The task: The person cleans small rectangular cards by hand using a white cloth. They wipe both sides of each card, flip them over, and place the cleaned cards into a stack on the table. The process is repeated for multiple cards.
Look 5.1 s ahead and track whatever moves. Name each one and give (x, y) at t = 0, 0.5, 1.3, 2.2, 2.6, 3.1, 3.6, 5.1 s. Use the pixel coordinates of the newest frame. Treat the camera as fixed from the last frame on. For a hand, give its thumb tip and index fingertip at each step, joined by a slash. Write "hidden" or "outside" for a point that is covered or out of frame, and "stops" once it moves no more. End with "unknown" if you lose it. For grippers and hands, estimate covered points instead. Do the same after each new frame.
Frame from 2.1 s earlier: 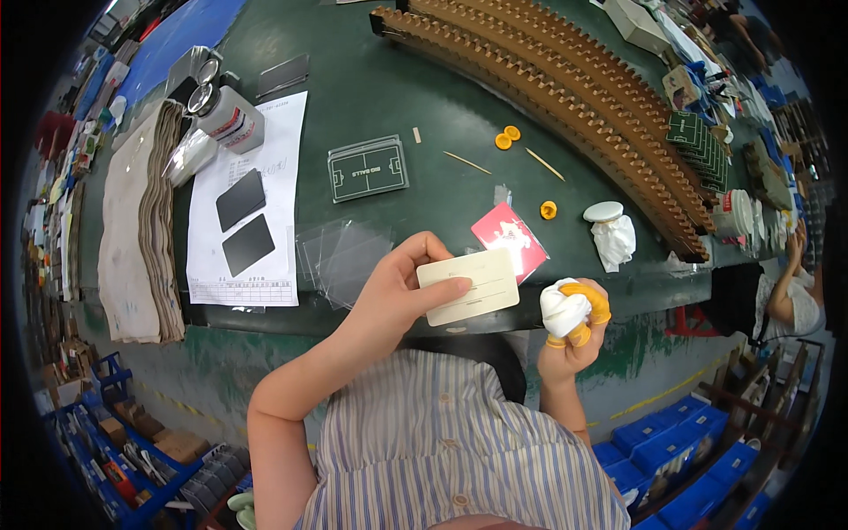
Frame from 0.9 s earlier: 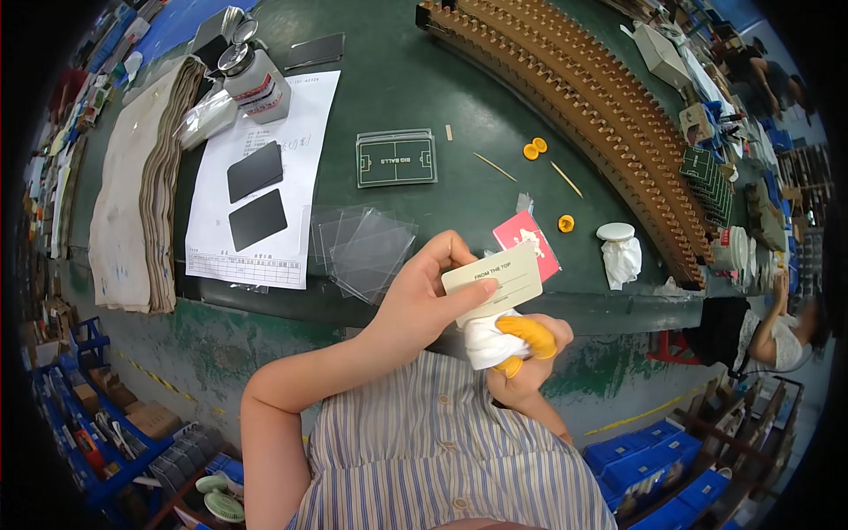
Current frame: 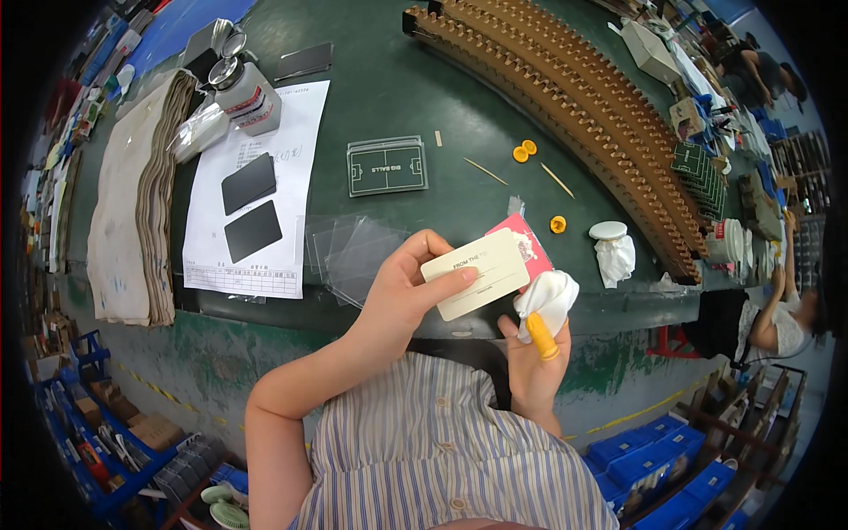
green and cream football-pitch card: (476, 274) (494, 298) (491, 302) (469, 312) (483, 301) (464, 314) (423, 319) (428, 332)
white wiping cloth: (546, 299) (567, 278) (571, 275) (567, 282) (567, 281) (558, 284) (518, 244) (419, 274)
left hand: (473, 272)/(450, 270) (494, 298)/(473, 292) (451, 293)/(466, 274) (480, 310)/(476, 281) (472, 308)/(469, 280) (455, 305)/(454, 291) (413, 311)/(411, 296) (416, 324)/(424, 303)
right hand: (544, 320)/(545, 289) (542, 304)/(569, 262) (513, 299)/(570, 255) (530, 314)/(560, 266) (515, 303)/(559, 268) (570, 291)/(555, 265) (534, 263)/(534, 235) (424, 251)/(419, 231)

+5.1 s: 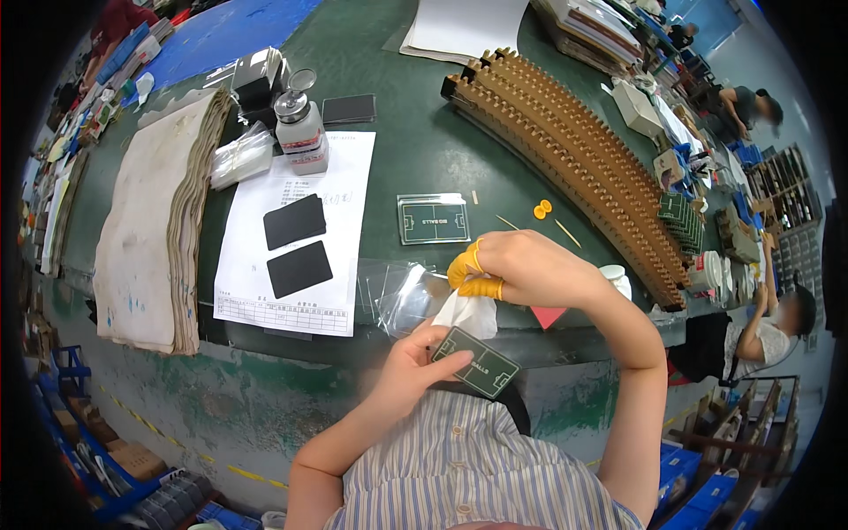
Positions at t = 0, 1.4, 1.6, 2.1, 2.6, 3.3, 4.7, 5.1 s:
green and cream football-pitch card: (474, 363) (402, 335) (411, 344) (405, 341) (409, 336) (509, 361) (495, 375) (494, 357)
white wiping cloth: (468, 313) (394, 153) (333, 96) (311, 100) (399, 128) (539, 339) (524, 341) (550, 334)
left hand: (466, 356)/(469, 339) (385, 329)/(389, 309) (398, 337)/(400, 317) (393, 337)/(395, 316) (404, 341)/(404, 320) (511, 368)/(510, 340) (505, 369)/(500, 320) (494, 356)/(489, 316)
right hand: (474, 293)/(467, 277) (376, 171)/(377, 156) (354, 106)/(337, 93) (343, 96)/(320, 96) (401, 136)/(385, 133) (542, 353)/(537, 340) (535, 353)/(527, 339) (552, 344)/(548, 332)

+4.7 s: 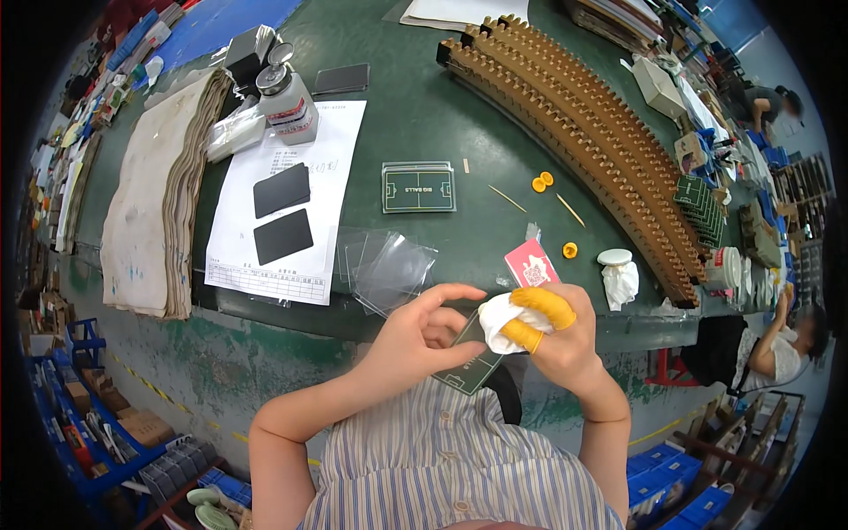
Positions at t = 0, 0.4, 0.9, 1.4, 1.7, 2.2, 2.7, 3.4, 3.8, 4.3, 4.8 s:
green and cream football-pitch card: (469, 358) (469, 338) (472, 332) (465, 315) (461, 301) (468, 305) (470, 301) (472, 297) (470, 294) (467, 292) (475, 307)
white wiping cloth: (506, 323) (538, 319) (525, 312) (520, 339) (526, 348) (556, 324) (527, 333) (513, 350) (523, 353) (552, 340) (548, 288)
left hand: (480, 353)/(481, 299) (469, 337)/(469, 293) (474, 331)/(476, 287) (466, 310)/(465, 269) (458, 298)/(455, 263) (470, 305)/(470, 270) (468, 302)/(466, 267) (468, 298)/(457, 255) (469, 296)/(461, 253) (464, 293)/(450, 247) (469, 309)/(456, 262)
right hand: (519, 339)/(508, 322) (540, 330)/(534, 317) (528, 322)/(519, 310) (514, 343)/(518, 343) (521, 350)/(525, 347) (547, 330)/(547, 317) (523, 338)/(520, 332) (508, 358)/(508, 351) (511, 360)/(513, 351) (534, 342)/(541, 321) (512, 314)/(543, 267)

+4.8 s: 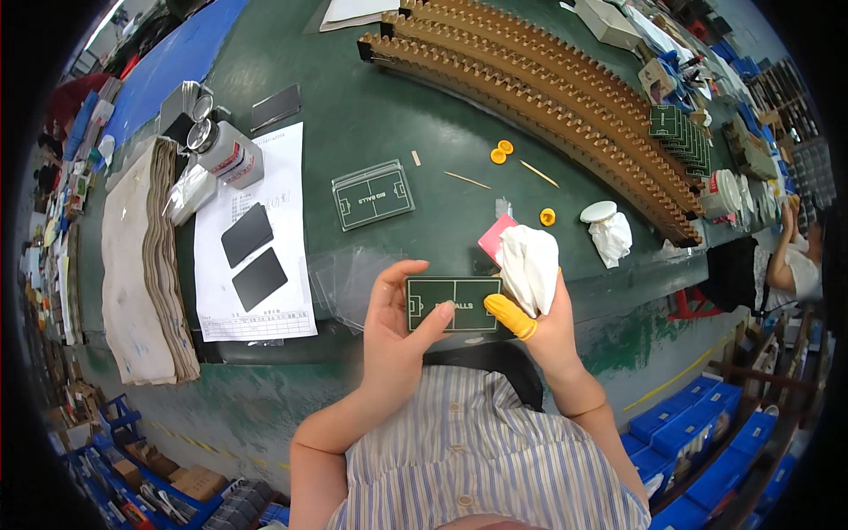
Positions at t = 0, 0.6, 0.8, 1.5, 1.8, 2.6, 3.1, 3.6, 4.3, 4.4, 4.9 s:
green and cream football-pitch card: (454, 305) (477, 301) (477, 307) (469, 298) (462, 298) (459, 302) (458, 303) (469, 302) (487, 334) (489, 332) (499, 333)
white wiping cloth: (527, 266) (545, 261) (544, 267) (482, 344) (490, 352) (523, 325) (564, 307) (591, 252) (584, 261) stops
left hand: (448, 309)/(424, 264) (427, 295)/(440, 267) (452, 311)/(456, 278) (454, 317)/(439, 260) (446, 312)/(427, 258) (444, 314)/(424, 264) (439, 314)/(419, 266) (452, 316)/(435, 267) (454, 360)/(468, 357) (449, 365)/(465, 359) (466, 393)/(469, 360)
right hand: (494, 303)/(518, 244) (509, 292)/(534, 242) (510, 297)/(533, 248) (489, 354)/(479, 345) (489, 364)/(486, 358) (526, 336)/(519, 328) (563, 315)/(562, 305) (591, 277)/(603, 245) (586, 285)/(631, 245) (581, 296)/(633, 254) (520, 341)/(532, 330)

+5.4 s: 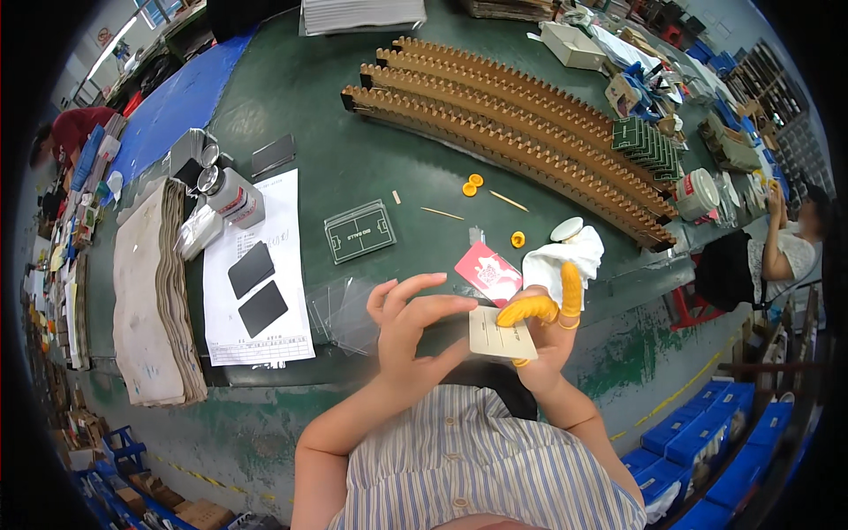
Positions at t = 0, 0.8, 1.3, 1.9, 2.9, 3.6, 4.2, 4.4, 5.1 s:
green and cream football-pitch card: (502, 334) (558, 293) (636, 205) (625, 133) hidden hidden hidden hidden hidden
green and cream football-pitch card: (359, 233) (359, 233) (359, 233) (359, 233) (357, 233) (387, 256) (430, 307) (434, 310) (461, 308)
left hand: (474, 338)/(464, 309) (483, 348)/(470, 312) (431, 333)/(429, 314) (432, 336)/(434, 325) (358, 245)/(335, 206) (381, 263)/(373, 244) (391, 315)/(390, 286) (392, 308)/(383, 272) (388, 320)/(381, 286)
right hand: (494, 338)/(564, 262) (569, 294)/(521, 251) (625, 212)/(675, 176) (633, 113)/(654, 105) (638, 124)/(662, 95) (465, 293)/(501, 221) (445, 316)/(457, 243) (459, 297)/(476, 238) (484, 305)/(511, 247)

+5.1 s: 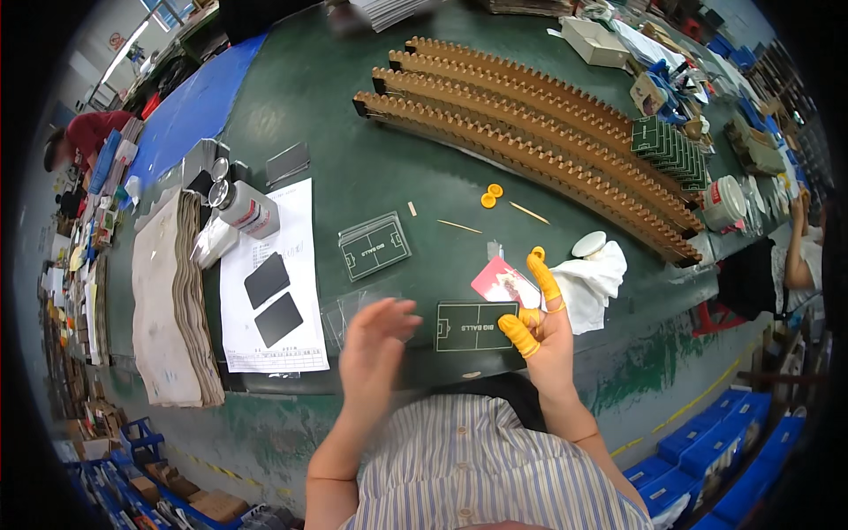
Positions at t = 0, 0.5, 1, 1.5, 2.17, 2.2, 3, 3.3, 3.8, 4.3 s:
green and cream football-pitch card: (477, 326) (448, 346) (471, 341) (465, 344) (466, 346) (467, 347) (470, 353) (468, 354) stops
left hand: (402, 339)/(396, 304) (428, 349)/(420, 339) (431, 354)/(426, 347) (438, 358)/(436, 353) (447, 361)/(446, 355) (448, 362)/(447, 355) (450, 368)/(449, 361) (449, 368)/(448, 362) (447, 370)/(446, 364) (443, 371)/(441, 365)
right hand: (500, 324)/(531, 264) (539, 306)/(543, 286) (527, 308)/(531, 289) (533, 310)/(539, 289) (513, 366)/(513, 341) (504, 371)/(506, 349) (476, 382)/(470, 368) stops

